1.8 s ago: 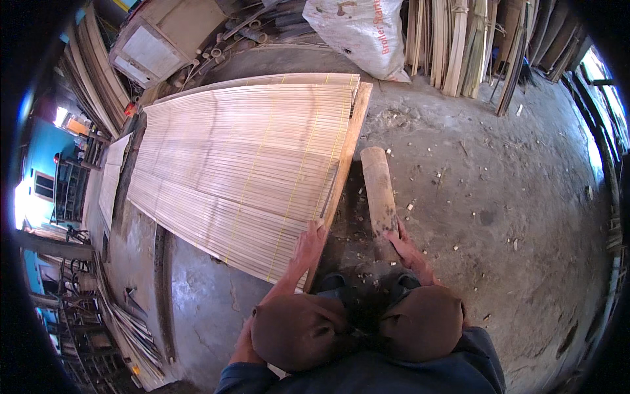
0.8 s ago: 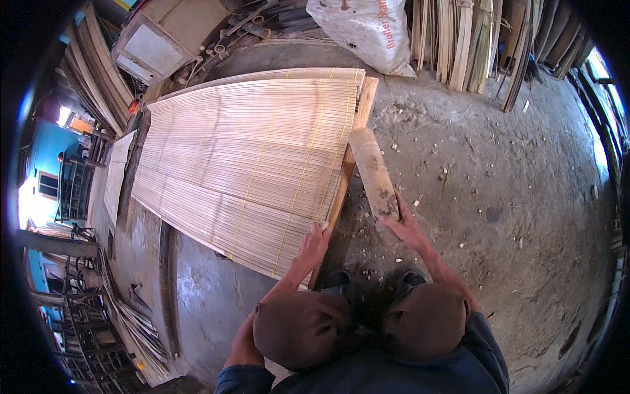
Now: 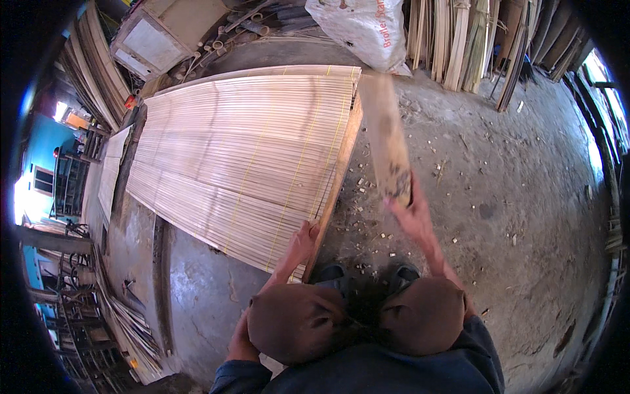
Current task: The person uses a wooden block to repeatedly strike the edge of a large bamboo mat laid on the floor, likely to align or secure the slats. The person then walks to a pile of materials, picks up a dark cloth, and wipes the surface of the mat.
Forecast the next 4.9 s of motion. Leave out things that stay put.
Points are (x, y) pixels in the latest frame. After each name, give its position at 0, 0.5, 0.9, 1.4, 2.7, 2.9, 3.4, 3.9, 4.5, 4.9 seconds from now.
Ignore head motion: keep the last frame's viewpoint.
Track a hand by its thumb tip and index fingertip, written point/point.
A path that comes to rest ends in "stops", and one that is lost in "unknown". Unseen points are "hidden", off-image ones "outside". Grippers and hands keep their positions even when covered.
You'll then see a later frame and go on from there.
thick bamboo block: (387, 143) (349, 171) (365, 190) (366, 168) (479, 88) (354, 189) (371, 180) (467, 83) (360, 198) (366, 120)
long knife with wooden handle: (318, 209) (312, 211) (321, 210) (314, 221) (315, 231) (314, 231) (318, 228) (313, 233) (318, 234) (310, 238)
left hand: (318, 229)/(310, 229) (308, 232)/(299, 226) (321, 228)/(311, 228) (321, 236)/(314, 235) (316, 258)/(311, 254) (310, 255)/(303, 248) (315, 248)/(305, 249) (311, 265)/(304, 259) (317, 254)/(305, 253) (311, 260)/(302, 260)
right hand: (389, 200)/(408, 167) (359, 210)/(371, 178) (371, 229)/(383, 202) (378, 216)/(394, 183) (400, 155)/(449, 105) (368, 236)/(378, 201) (377, 231)/(395, 194) (405, 143)/(490, 92) (374, 241)/(387, 205) (374, 202)/(406, 149)

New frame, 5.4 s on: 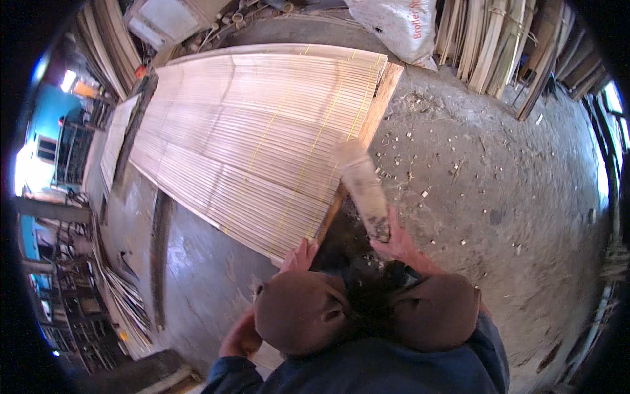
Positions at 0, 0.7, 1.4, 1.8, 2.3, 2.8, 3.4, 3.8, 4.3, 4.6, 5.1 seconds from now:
thick bamboo block: (363, 191) (383, 155) (359, 187) (372, 176) (479, 106) (360, 186) (375, 140) (460, 145) (355, 183) (361, 185) (337, 200)
long knife with wooden handle: (318, 229) (307, 240) (309, 241) (305, 242) (303, 249) (301, 249) (296, 254) (298, 257) (300, 250) (299, 258) (303, 263)
left hand: (305, 257)/(308, 246) (309, 254)/(299, 253) (309, 263)/(302, 254) (310, 260)/(303, 254) (303, 268)/(294, 265) (303, 283)/(301, 271) (312, 293)/(311, 280) (301, 275)/(298, 262) (295, 273)/(293, 261) (307, 293)/(305, 280) (312, 304)/(312, 290)
right hand: (374, 235)/(392, 197) (386, 213)/(413, 172) (373, 235)/(386, 198) (381, 230)/(403, 190) (429, 162)/(497, 110) (372, 237)/(386, 198) (383, 211)/(413, 161) (384, 215)/(424, 167) (369, 232)/(385, 192) (371, 236)/(390, 196) (366, 249)/(377, 208)

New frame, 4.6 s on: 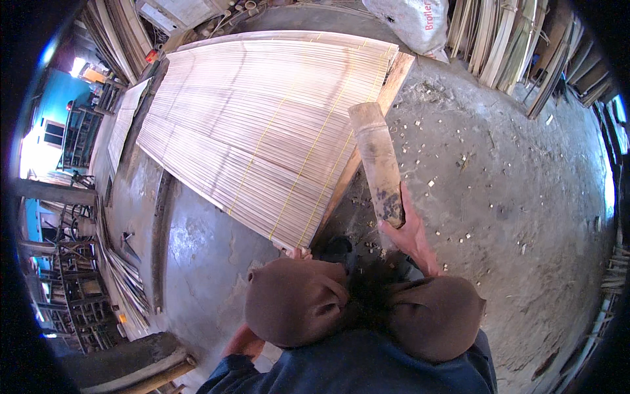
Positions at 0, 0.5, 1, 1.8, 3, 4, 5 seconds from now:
thick bamboo block: (378, 167) (353, 181) (359, 144) (421, 176) (449, 195) stops
long knife with wooden handle: (309, 238) (312, 244) (306, 248) (308, 243) (394, 161) (394, 160) (441, 192)
left hand: (313, 275)/(313, 262) (317, 286)/(319, 273) (317, 294)/(320, 280) (309, 272)/(308, 258) (270, 234)/(255, 232) (265, 264)/(250, 256) (273, 265)/(256, 254)
right hand: (383, 221)/(406, 182) (377, 234)/(392, 193) (376, 217)/(401, 168) (421, 229)/(443, 196) (390, 190)/(386, 191) (393, 189)/(393, 192) (423, 223)/(431, 224)

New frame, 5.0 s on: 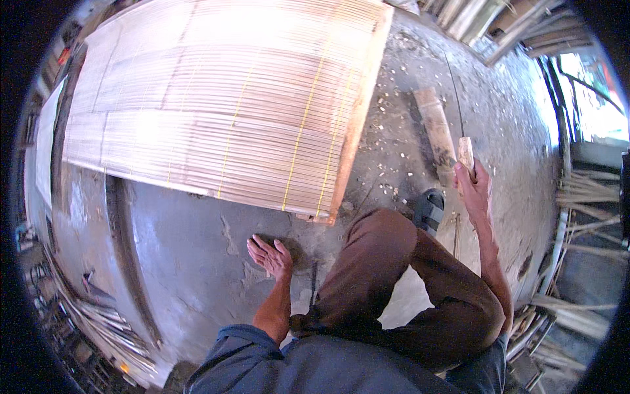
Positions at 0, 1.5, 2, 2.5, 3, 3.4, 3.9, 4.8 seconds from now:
thick bamboo block: (437, 136) (437, 136) (437, 136) (432, 128) (405, 193) (395, 208) (399, 209) (379, 197)
long knife with wooden handle: (464, 136) (372, 189) (296, 229) (276, 248) (310, 215) (327, 202) (318, 210) (317, 210)
left hand: (275, 242)/(253, 237) (265, 239)/(247, 234) (313, 248)/(319, 243) (288, 269)/(289, 271) (309, 245)/(302, 241) (326, 225)/(317, 225) (319, 235)/(309, 235) (318, 238)/(305, 235)
right hand: (455, 162)/(455, 162) (370, 220)/(374, 208) (334, 256)/(332, 240) (434, 163)/(452, 143) (398, 220)/(409, 200) (390, 232)/(398, 213) (390, 239)/(408, 213) (376, 237)/(397, 202)

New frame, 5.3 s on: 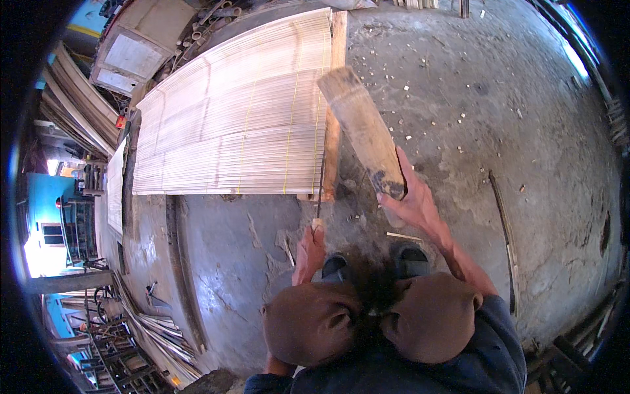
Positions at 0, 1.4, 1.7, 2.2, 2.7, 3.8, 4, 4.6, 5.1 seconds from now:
thick bamboo block: (364, 136) (357, 153) (378, 160) (370, 140) (348, 170) (413, 66) (354, 183) (351, 181) (354, 161)
long knife with wooden handle: (320, 205) (318, 207) (323, 201) (315, 212) (314, 219) (315, 230) (320, 230) (313, 234) (316, 235)
left hand: (320, 228)/(317, 234) (324, 232)/(315, 234) (322, 235)/(309, 231) (319, 241)/(310, 242) (316, 250)/(313, 241) (318, 258)/(310, 261) (320, 261)/(311, 263) (324, 258)/(314, 255) (319, 264)/(315, 257)
right hand: (383, 198)/(401, 149) (377, 198)/(387, 157) (384, 206)/(399, 164) (390, 201)/(409, 153) (373, 204)/(380, 163) (374, 141)/(425, 73) (374, 212)/(389, 165) (376, 220)/(384, 181) (376, 207)/(387, 163)

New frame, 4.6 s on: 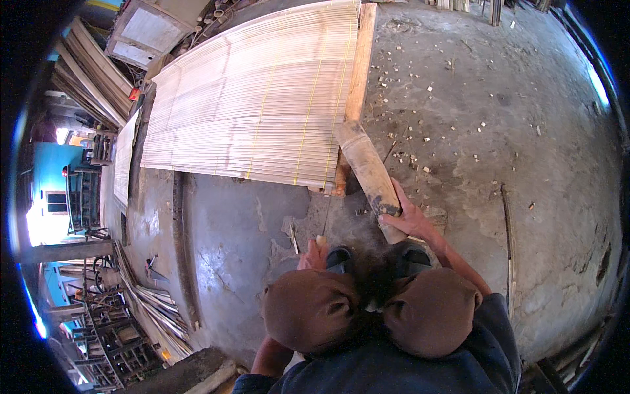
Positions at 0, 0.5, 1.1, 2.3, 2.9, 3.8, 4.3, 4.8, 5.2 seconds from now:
thick bamboo block: (370, 175) (378, 157) (374, 167) (386, 145) (463, 85) (444, 167) (425, 173) stops
long knife with wooden handle: (325, 222) (328, 224) (325, 222) (327, 231) (325, 237) (325, 238) (424, 163) (484, 163) (463, 166)
left hand: (332, 247)/(322, 243) (326, 253)/(323, 244) (324, 253)/(319, 245) (326, 259)/(321, 261) (326, 262)/(320, 264) (328, 255)/(324, 259) (394, 194)/(388, 178) (296, 168)/(298, 167) (290, 171)/(291, 170)
right hand: (390, 218)/(403, 179) (393, 206)/(410, 163) (388, 218)/(401, 178) (391, 210)/(415, 157) (391, 179)/(434, 111) (450, 211)/(468, 178) (422, 195)/(429, 182) (489, 189)/(497, 177) (394, 178)/(386, 159)

